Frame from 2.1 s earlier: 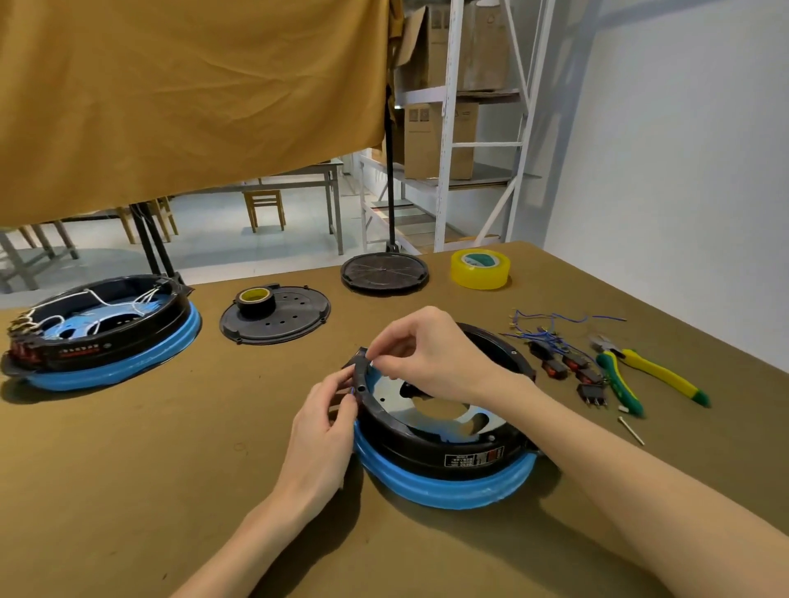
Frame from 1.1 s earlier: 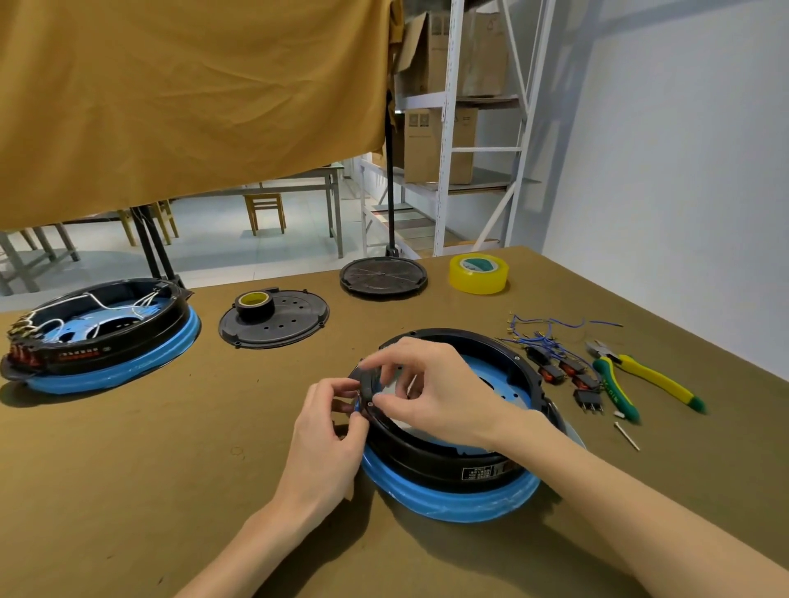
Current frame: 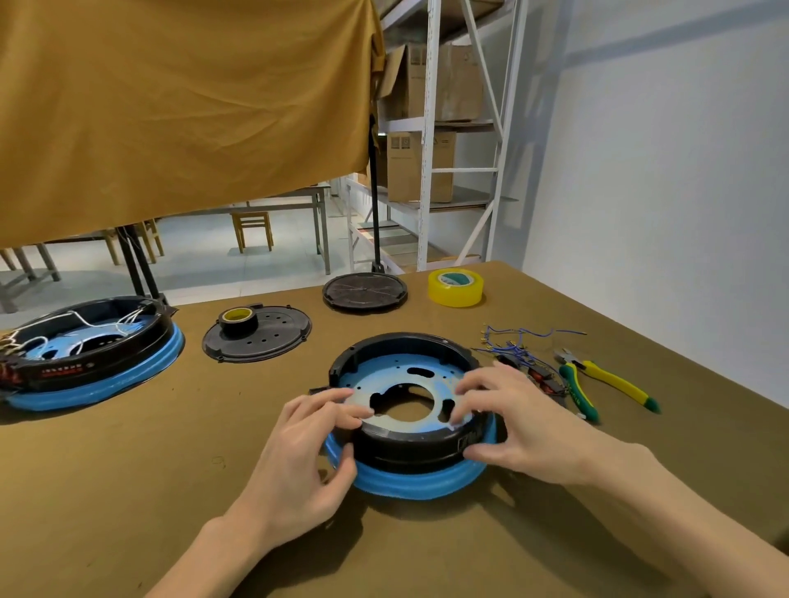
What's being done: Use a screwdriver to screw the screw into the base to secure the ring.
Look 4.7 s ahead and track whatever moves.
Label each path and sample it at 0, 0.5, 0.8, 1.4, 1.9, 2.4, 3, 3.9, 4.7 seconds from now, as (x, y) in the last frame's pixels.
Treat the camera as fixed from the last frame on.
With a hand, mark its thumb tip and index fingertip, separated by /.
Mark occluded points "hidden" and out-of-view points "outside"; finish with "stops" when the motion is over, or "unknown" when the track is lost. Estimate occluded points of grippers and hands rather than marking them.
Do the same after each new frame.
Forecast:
blue round base with black ring: (409, 414) (396, 412) (373, 400) (395, 357) (421, 416) (442, 432) (407, 414) (402, 408) (420, 423)
gray and white screwdriver: (513, 426) (510, 420) (509, 417) (527, 327) (480, 332) (399, 310) (564, 342) (546, 423) (546, 423)
metal screw: hidden hidden hidden (525, 421) (525, 421) (525, 421) (525, 421) hidden (339, 376)
left hand: (353, 452)/(367, 429) (389, 454)/(387, 436) (388, 435)/(384, 423) (326, 298)/(346, 315) (333, 392)/(354, 419) (350, 398)/(349, 443) (323, 378)/(329, 422) (319, 378)/(327, 422) (334, 386)/(345, 428)
right hand: (461, 452)/(452, 428) (433, 444)/(426, 426) (484, 414)/(511, 393) (520, 327)/(533, 323) (471, 303)/(473, 329) (400, 273)/(402, 303) (517, 313)/(535, 320) (515, 402)/(523, 399) (344, 360)/(340, 354)

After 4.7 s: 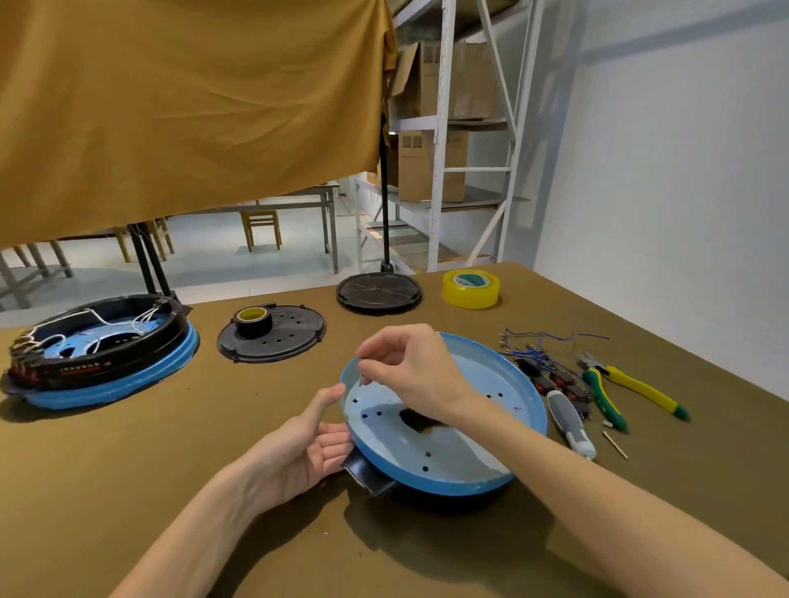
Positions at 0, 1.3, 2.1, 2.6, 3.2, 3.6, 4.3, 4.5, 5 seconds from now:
gray and white screwdriver: (573, 429) (573, 429) (573, 429) (573, 429) (573, 429) (573, 429) (589, 462) (589, 460) (419, 306)
metal screw: (362, 380) (352, 400) (348, 403) (351, 403) hidden hidden hidden hidden hidden
left hand: (354, 389)/(363, 432) (354, 390)/(360, 430) (352, 391)/(357, 430) (353, 390)/(359, 428) (352, 391)/(362, 430) (352, 389)/(360, 430) (357, 394)/(361, 435) (359, 397)/(362, 437) (364, 402)/(367, 444)
right hand: (365, 362)/(361, 356) (350, 382)/(347, 385) (345, 391)/(348, 388) (347, 395)/(348, 390) (350, 395)/(351, 396) (342, 384)/(356, 388) (556, 392)/(571, 391) (556, 407)/(566, 413) (415, 254)/(405, 266)

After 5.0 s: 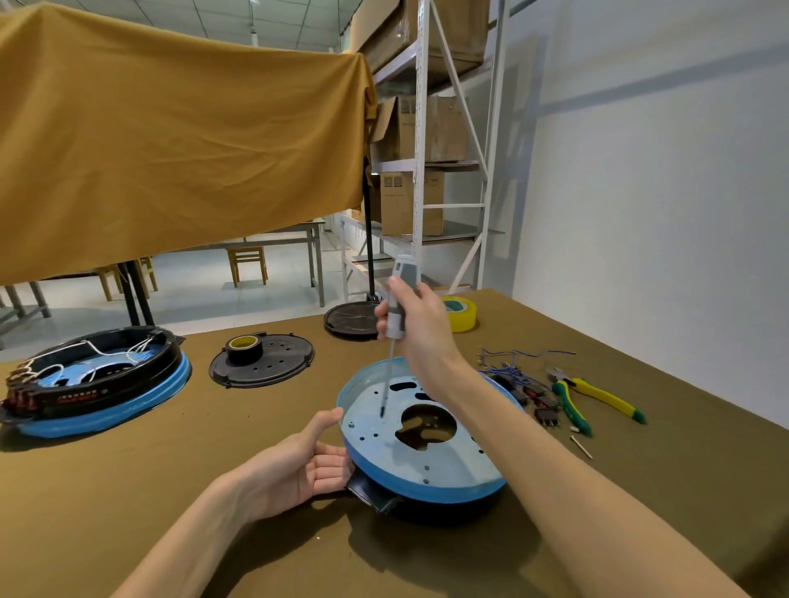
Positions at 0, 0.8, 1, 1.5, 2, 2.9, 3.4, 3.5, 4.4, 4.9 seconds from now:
gray and white screwdriver: (396, 321) (368, 334) (366, 336) (356, 338) (356, 340) (355, 345) (362, 341) (361, 343) (353, 346) (351, 345)
right hand: (392, 279)/(384, 289) (370, 292)/(360, 297) (364, 294)/(360, 299) (341, 284)/(343, 285) (333, 306)/(356, 302) (342, 319)/(340, 291) (346, 309)/(351, 289) (346, 310)/(351, 293) (330, 312)/(344, 301) (338, 326)/(322, 289)

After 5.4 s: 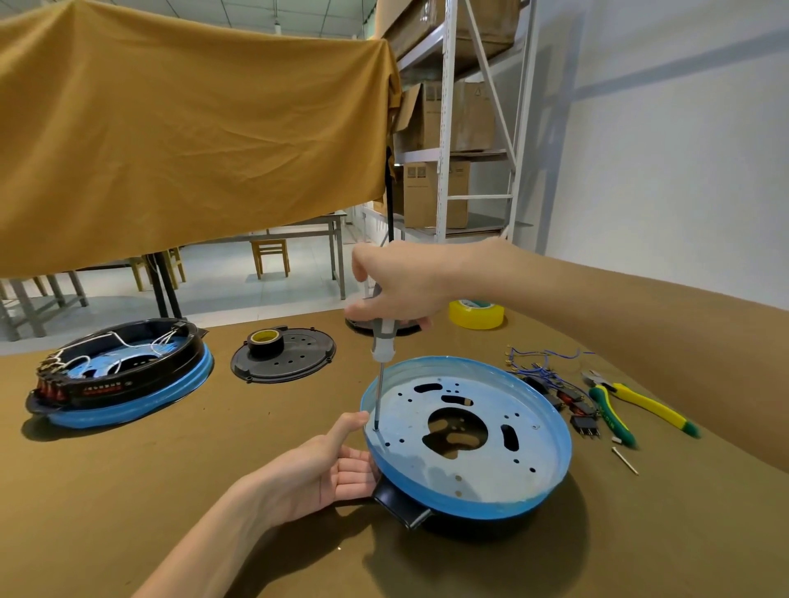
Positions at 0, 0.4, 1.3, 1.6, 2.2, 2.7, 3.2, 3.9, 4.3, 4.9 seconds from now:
gray and white screwdriver: (383, 344) (378, 342) (380, 349) (386, 344) (378, 346) (378, 346) (378, 346) (380, 345) (384, 346) (432, 317)
left hand: (376, 416)/(377, 461) (375, 416)/(377, 462) (375, 414)/(376, 460) (376, 416)/(376, 461) (375, 415)/(376, 460) (375, 416)/(377, 461) (377, 418)/(377, 461) (375, 416)/(376, 462) (375, 415)/(377, 461) (367, 403)/(376, 444)
right hand: (350, 306)/(363, 280) (363, 317)/(359, 291) (364, 326)/(357, 288) (378, 324)/(368, 287) (363, 321)/(357, 287) (364, 326)/(372, 306) (359, 319)/(389, 312) (359, 316)/(388, 314) (372, 331)/(385, 309) (436, 314)/(448, 305)

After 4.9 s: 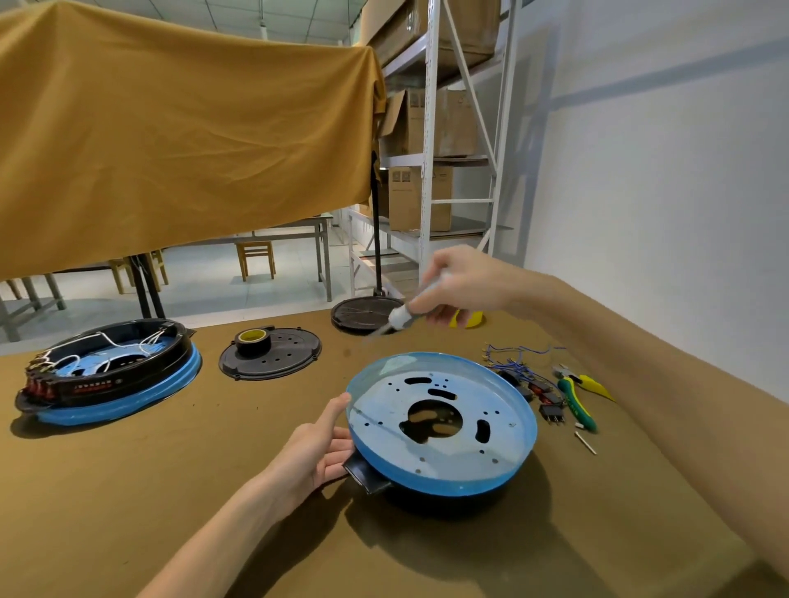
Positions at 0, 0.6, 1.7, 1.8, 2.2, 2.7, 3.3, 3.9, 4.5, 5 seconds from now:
blue round base with black ring: (440, 430) (427, 424) (431, 434) (434, 444) (433, 446) (433, 450) (429, 441) (417, 426) stops
gray and white screwdriver: (407, 312) (548, 430) (538, 456) stops
long metal screw: (586, 443) hidden hidden hidden (465, 383) (471, 393) (469, 400) (489, 418) (490, 430) hidden
left hand: (352, 395)/(360, 434) (345, 401)/(356, 417) (346, 404)/(352, 425) (327, 397)/(337, 443) (359, 410)/(370, 398) (359, 422)/(363, 393) (363, 411)/(366, 377) (394, 456)/(394, 456) (394, 454)/(395, 456) (409, 476)/(404, 461)
right hand: (414, 311)/(425, 302) (534, 426)/(549, 427) (477, 359)/(476, 357) (453, 361)/(451, 364) (460, 367)/(458, 369) (466, 373)/(464, 370) (464, 384)/(462, 379) (476, 401)/(479, 401) (477, 415)/(484, 420) (478, 403)/(487, 433)

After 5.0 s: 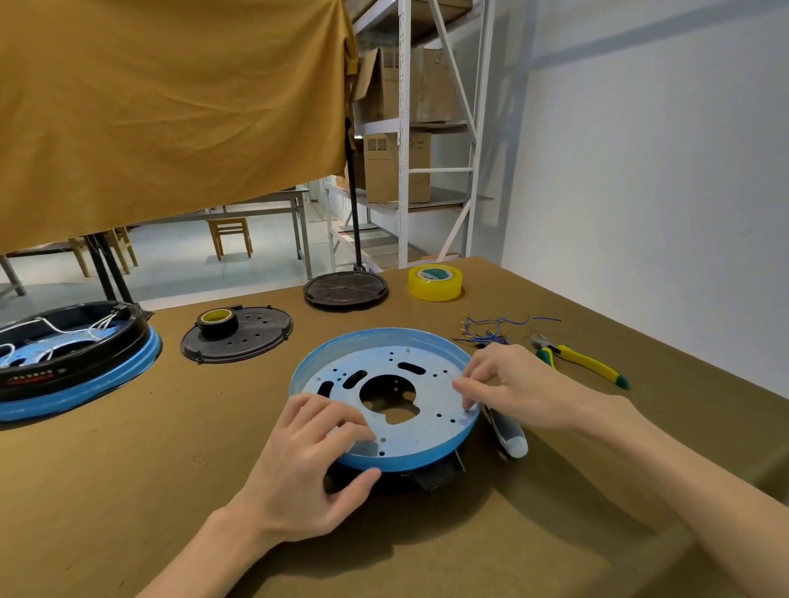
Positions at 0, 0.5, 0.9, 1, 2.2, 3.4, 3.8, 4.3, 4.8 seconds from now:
blue round base with black ring: (387, 404) (386, 395) (380, 392) (379, 391) (396, 407) (385, 433) (386, 433) (393, 433) (402, 441)
small metal nut: hidden hidden hidden hidden hidden hidden hidden (533, 380) (313, 369)
left hand: (378, 458)/(374, 442) (411, 461)/(415, 419) (472, 421)/(469, 390) (468, 414)/(466, 392) (311, 376)/(324, 372) (303, 389)/(323, 425) (304, 391)/(324, 425) (312, 392)/(326, 422) (319, 394)/(337, 422)
right hand: (452, 378)/(462, 408) (475, 368)/(473, 375) (467, 383)/(469, 394) (468, 374)/(464, 384) (456, 370)/(467, 353) (557, 393)/(548, 388) (570, 396)/(563, 392) (536, 382)/(531, 380) (327, 362)/(321, 358)

